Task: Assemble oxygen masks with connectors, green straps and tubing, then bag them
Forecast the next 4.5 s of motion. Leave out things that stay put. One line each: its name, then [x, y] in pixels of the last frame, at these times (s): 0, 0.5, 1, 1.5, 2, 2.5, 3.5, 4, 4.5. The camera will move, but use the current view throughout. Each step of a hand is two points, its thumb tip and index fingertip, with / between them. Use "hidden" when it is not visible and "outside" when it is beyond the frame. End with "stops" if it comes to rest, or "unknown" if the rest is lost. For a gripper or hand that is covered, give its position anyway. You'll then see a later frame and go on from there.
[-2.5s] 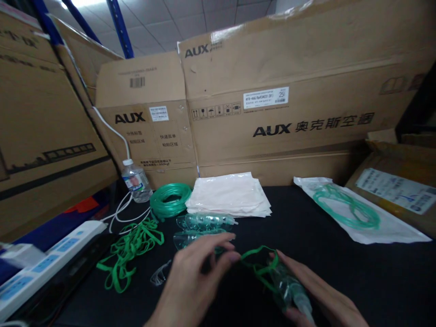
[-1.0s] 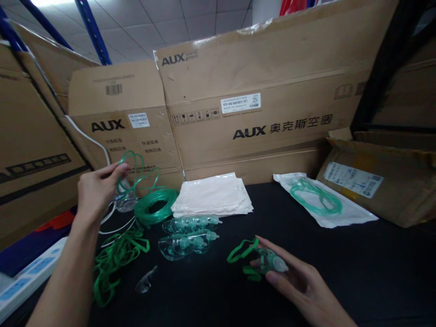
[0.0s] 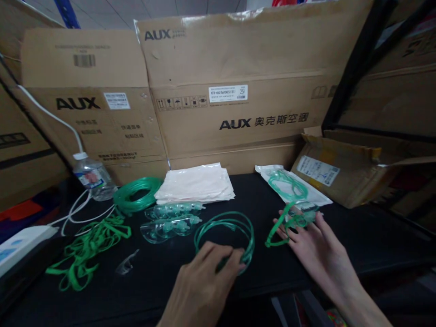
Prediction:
clear oxygen mask with green strap: [298, 216] [298, 234] [264, 241] [264, 245] [260, 246] [260, 239] [250, 238] [249, 238] [245, 241]
coiled green oxygen tubing: [224, 240] [225, 250] [233, 248] [233, 247] [229, 251] [218, 278] [220, 276] [221, 281] [222, 282]
left hand: [238, 267]/[245, 253] [225, 285]/[229, 262] [224, 234]/[235, 230] [228, 233]/[235, 225] [221, 240]/[229, 241] [226, 241]/[231, 240] [223, 237]/[230, 237] [227, 241]/[232, 239] [222, 239]/[232, 239]
right hand: [313, 211]/[293, 209] [297, 216]/[285, 219] [248, 244]/[245, 244] [251, 251]/[247, 250] [248, 256]/[240, 251] [244, 250]/[241, 244] [239, 248]/[237, 239] [236, 242]/[234, 242] [236, 247]/[232, 245]

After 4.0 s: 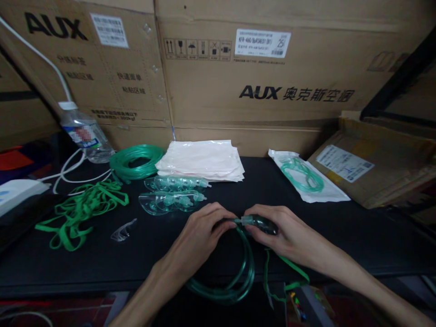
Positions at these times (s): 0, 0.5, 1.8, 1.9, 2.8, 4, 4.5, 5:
clear oxygen mask with green strap: [260, 224] [255, 226] [254, 221] [253, 221] [261, 221] [286, 326] [292, 297] [300, 263]
coiled green oxygen tubing: [223, 263] [224, 263] [216, 252] [215, 250] [216, 238] [218, 255] [236, 231] [259, 200]
left hand: [234, 223]/[239, 222] [227, 221]/[238, 222] [204, 303]/[217, 276] [195, 296]/[212, 278] [212, 289]/[222, 247] [220, 285]/[230, 287] unknown
right hand: [246, 227]/[241, 226] [244, 231]/[239, 229] [241, 206]/[246, 220] [242, 203]/[249, 220] [245, 218]/[248, 215] [264, 303]/[254, 303] unknown

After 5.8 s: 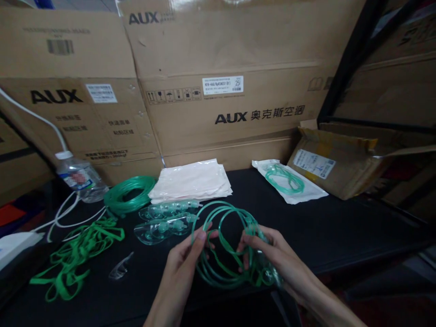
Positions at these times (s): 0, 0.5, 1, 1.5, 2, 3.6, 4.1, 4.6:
coiled green oxygen tubing: [225, 243] [228, 238] [248, 238] [259, 233] [261, 240] hidden hidden hidden
white and clear packaging bag: hidden hidden hidden hidden [192, 178] [237, 238] [238, 242] [235, 242]
right hand: [242, 233]/[241, 246] [238, 227]/[234, 225] [238, 232]/[232, 226] [241, 222]/[237, 224] [248, 224]/[244, 227] unknown

